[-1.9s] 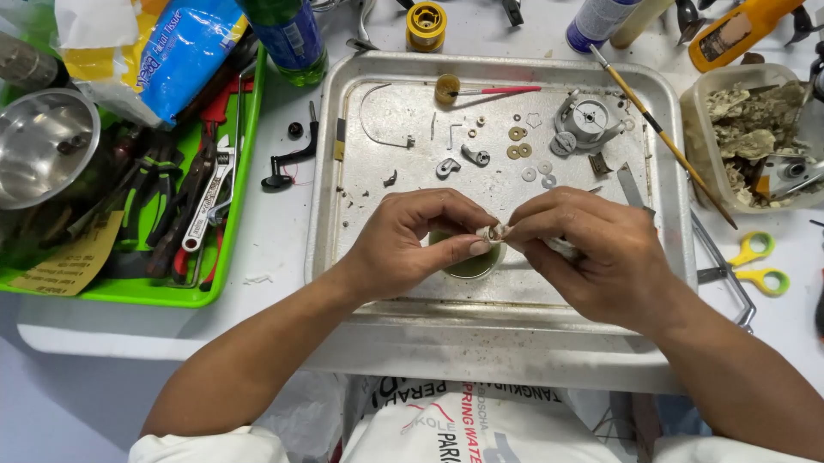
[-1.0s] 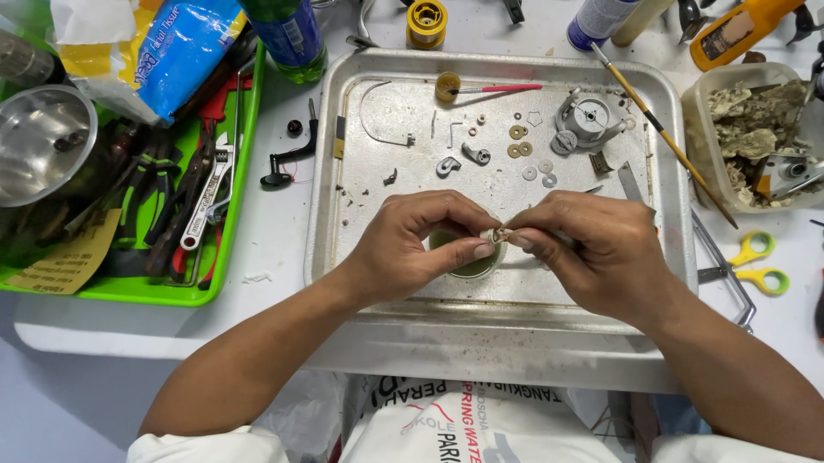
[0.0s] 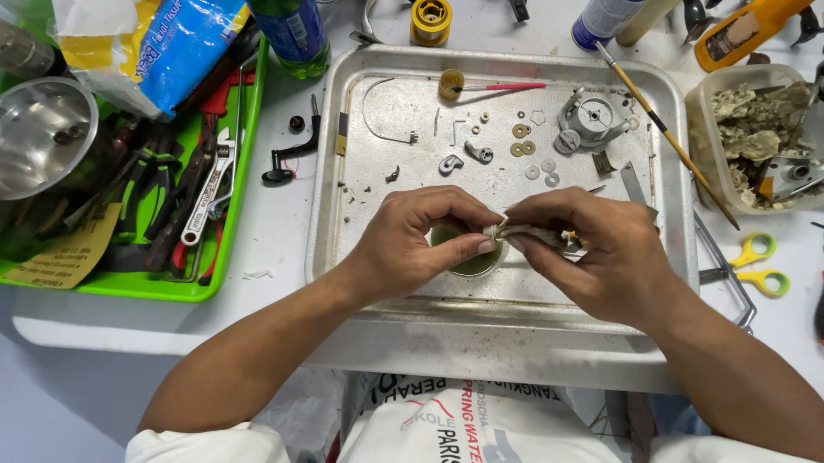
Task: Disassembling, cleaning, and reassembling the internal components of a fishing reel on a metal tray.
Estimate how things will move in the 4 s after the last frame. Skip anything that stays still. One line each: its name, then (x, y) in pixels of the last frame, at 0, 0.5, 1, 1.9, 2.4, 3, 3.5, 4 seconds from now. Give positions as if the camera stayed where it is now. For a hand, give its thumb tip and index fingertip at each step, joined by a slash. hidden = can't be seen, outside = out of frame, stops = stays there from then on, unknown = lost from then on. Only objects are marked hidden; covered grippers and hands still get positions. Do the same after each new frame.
right hand: (516, 242)/(516, 217) (506, 244)/(507, 229) (504, 237)/(512, 233) (505, 249)/(505, 241) (504, 244)/(514, 226) (504, 235)/(509, 221) (505, 242)/(507, 237) (507, 238)/(513, 230)

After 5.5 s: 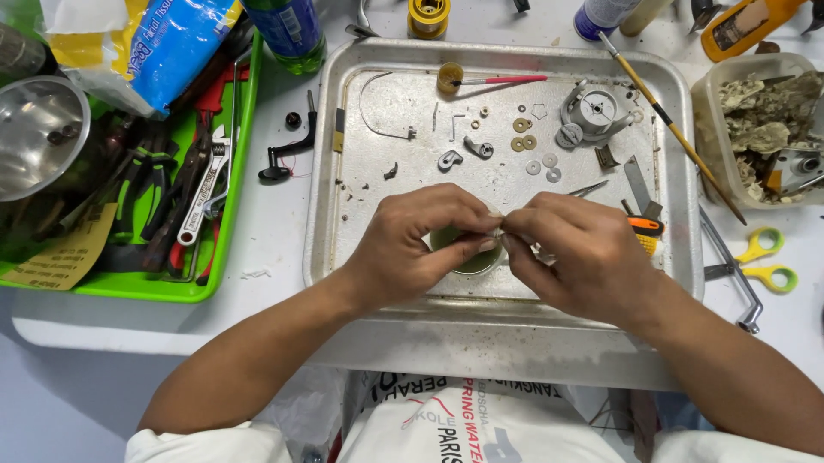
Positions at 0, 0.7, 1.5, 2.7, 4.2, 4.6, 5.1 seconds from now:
twisted dirty tissue: (541, 251) (536, 241) (542, 238) hidden (500, 234) (542, 239) (540, 243)

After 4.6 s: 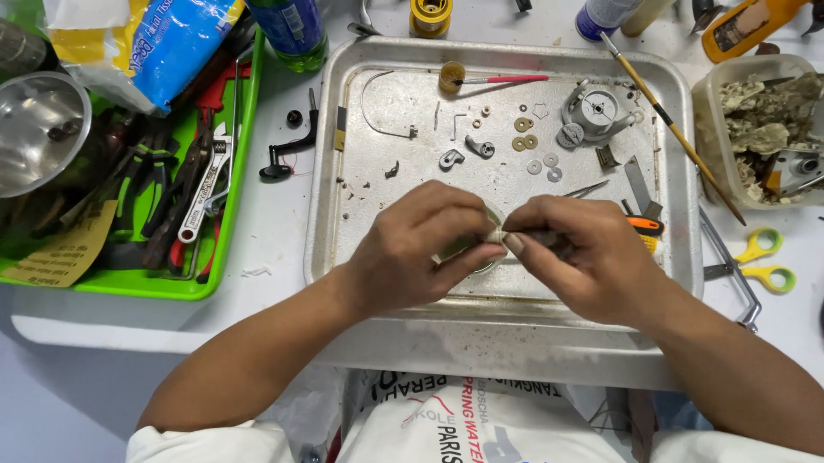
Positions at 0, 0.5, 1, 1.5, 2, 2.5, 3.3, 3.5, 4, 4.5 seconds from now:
twisted dirty tissue: (543, 238) (541, 242) (540, 224) (543, 228) (538, 228) (514, 231) (545, 199) (551, 199) (564, 207) (549, 202)
small white roller bushing: (496, 235) (493, 233) (493, 227) (492, 230) (492, 226) (495, 225) (476, 206) (480, 209) (479, 245) (431, 203)
left hand: (502, 254)/(488, 230) (495, 242)/(494, 236) (489, 230)/(488, 222) (492, 236)/(494, 231) (489, 235)/(491, 214) (499, 238)/(498, 230) (475, 215)/(483, 199) (477, 218)/(485, 202) (472, 261)/(482, 237) (425, 211)/(444, 193)
right hand: (509, 241)/(508, 241) (506, 240)/(511, 235) (508, 223)/(505, 218) (511, 232)/(508, 228) (509, 227)/(502, 221) (521, 232)/(515, 235) (568, 195)/(567, 198) (560, 199)/(562, 200) (555, 212)/(559, 205) (526, 204)/(532, 196)

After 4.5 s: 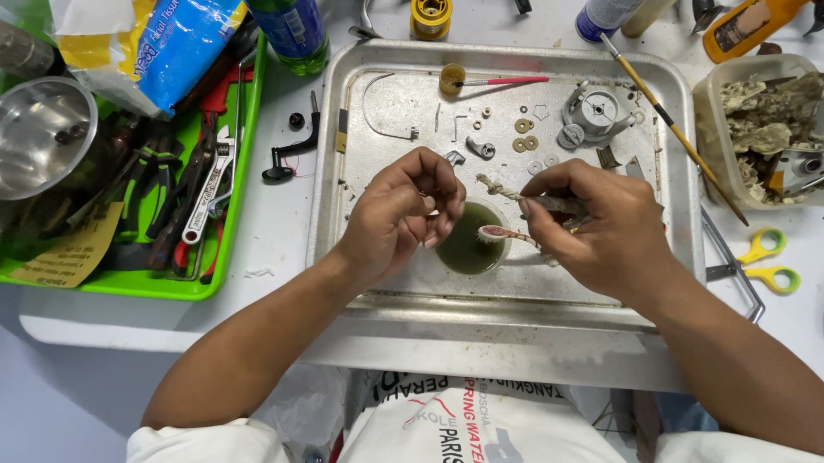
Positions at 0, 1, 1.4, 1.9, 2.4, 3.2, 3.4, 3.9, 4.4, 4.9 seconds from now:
twisted dirty tissue: (547, 203) (540, 232) (544, 228) (547, 224) (549, 220) (532, 229) (531, 229) (548, 220) (627, 192) (627, 192)
left hand: (425, 213)/(443, 194) (496, 235)/(486, 226) (490, 236)/(484, 222) (489, 236)/(484, 221) (487, 234)/(481, 217) (498, 235)/(491, 224) (499, 236)/(491, 232) (496, 237)/(492, 227) (488, 250)/(496, 230) (495, 248)/(502, 230)
right hand: (525, 205)/(531, 198) (508, 235)/(512, 228) (517, 228)/(523, 226) (524, 226)/(527, 224) (537, 223)/(542, 220) (506, 235)/(506, 235) (508, 235)/(508, 237) (526, 224)/(531, 224) (558, 197)/(577, 161) (497, 248)/(502, 231)

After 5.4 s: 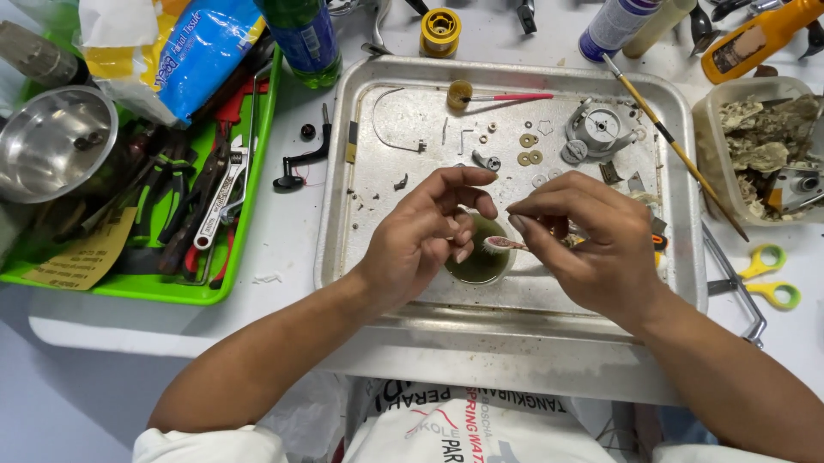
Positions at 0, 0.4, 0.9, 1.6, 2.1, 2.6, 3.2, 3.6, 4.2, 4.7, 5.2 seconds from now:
small white roller bushing: hidden (454, 227) (464, 243) (507, 239) (500, 232) (493, 225) (494, 221) (496, 224) (501, 232) (497, 229) (490, 243)
left hand: (456, 227)/(487, 182) (447, 235)/(487, 179) (451, 252)/(486, 158) (505, 256)/(501, 221) (494, 240)/(490, 226) (491, 235)/(484, 226) (488, 230)/(489, 213) (488, 236)/(491, 215) (498, 241)/(508, 229) (491, 234)/(499, 213) (502, 258)/(501, 244)
right hand: (517, 216)/(517, 216) (492, 230)/(493, 219) (473, 250)/(472, 247) (522, 241)/(524, 232) (508, 232)/(504, 227) (505, 234)/(497, 217) (511, 242)/(500, 217) (516, 240)/(510, 207) (505, 242)/(501, 238) (496, 250)/(495, 226) (522, 254)/(499, 245)

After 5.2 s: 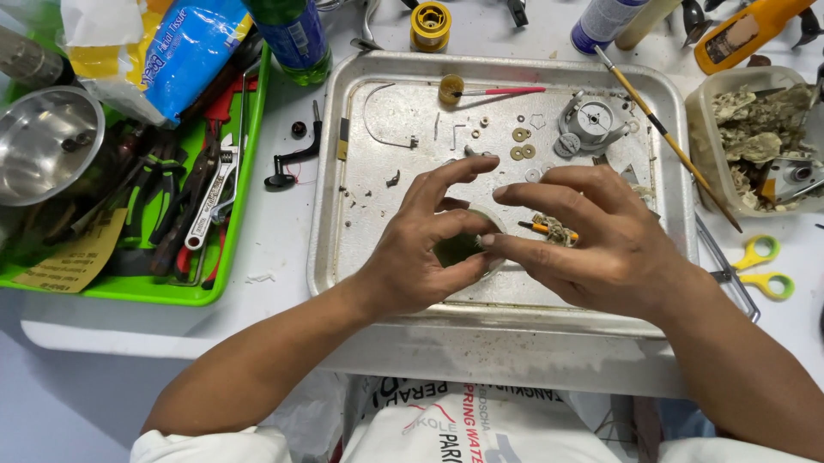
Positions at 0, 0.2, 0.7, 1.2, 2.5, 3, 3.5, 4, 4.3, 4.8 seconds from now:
small white roller bushing: (483, 239) (493, 251) (517, 136) (497, 131) stops
brass washer: (528, 150) (528, 150) (528, 150) (528, 150) (528, 150) (525, 150) (490, 189) (474, 204) (518, 168) (536, 166)
small dark metal lever: (393, 179) (393, 179) (393, 179) (393, 179) hidden hidden hidden hidden (395, 178) (411, 169)
left hand: (495, 254)/(494, 240) (496, 259)/(501, 246) (450, 189)/(442, 153) (433, 171)/(424, 140) (394, 166)/(418, 140) (405, 166)/(423, 149) (402, 155)/(408, 141) (443, 204)/(439, 181) (391, 185)/(381, 165) (406, 175)/(400, 171)
right hand: (515, 250)/(492, 241) (515, 254)/(499, 249) (521, 149)/(528, 130) (498, 145)/(503, 122) (551, 153)/(557, 131) (532, 159)/(533, 139) (505, 196)/(510, 179) (485, 208)/(493, 195) (534, 164)/(544, 162) (544, 163)/(561, 158)

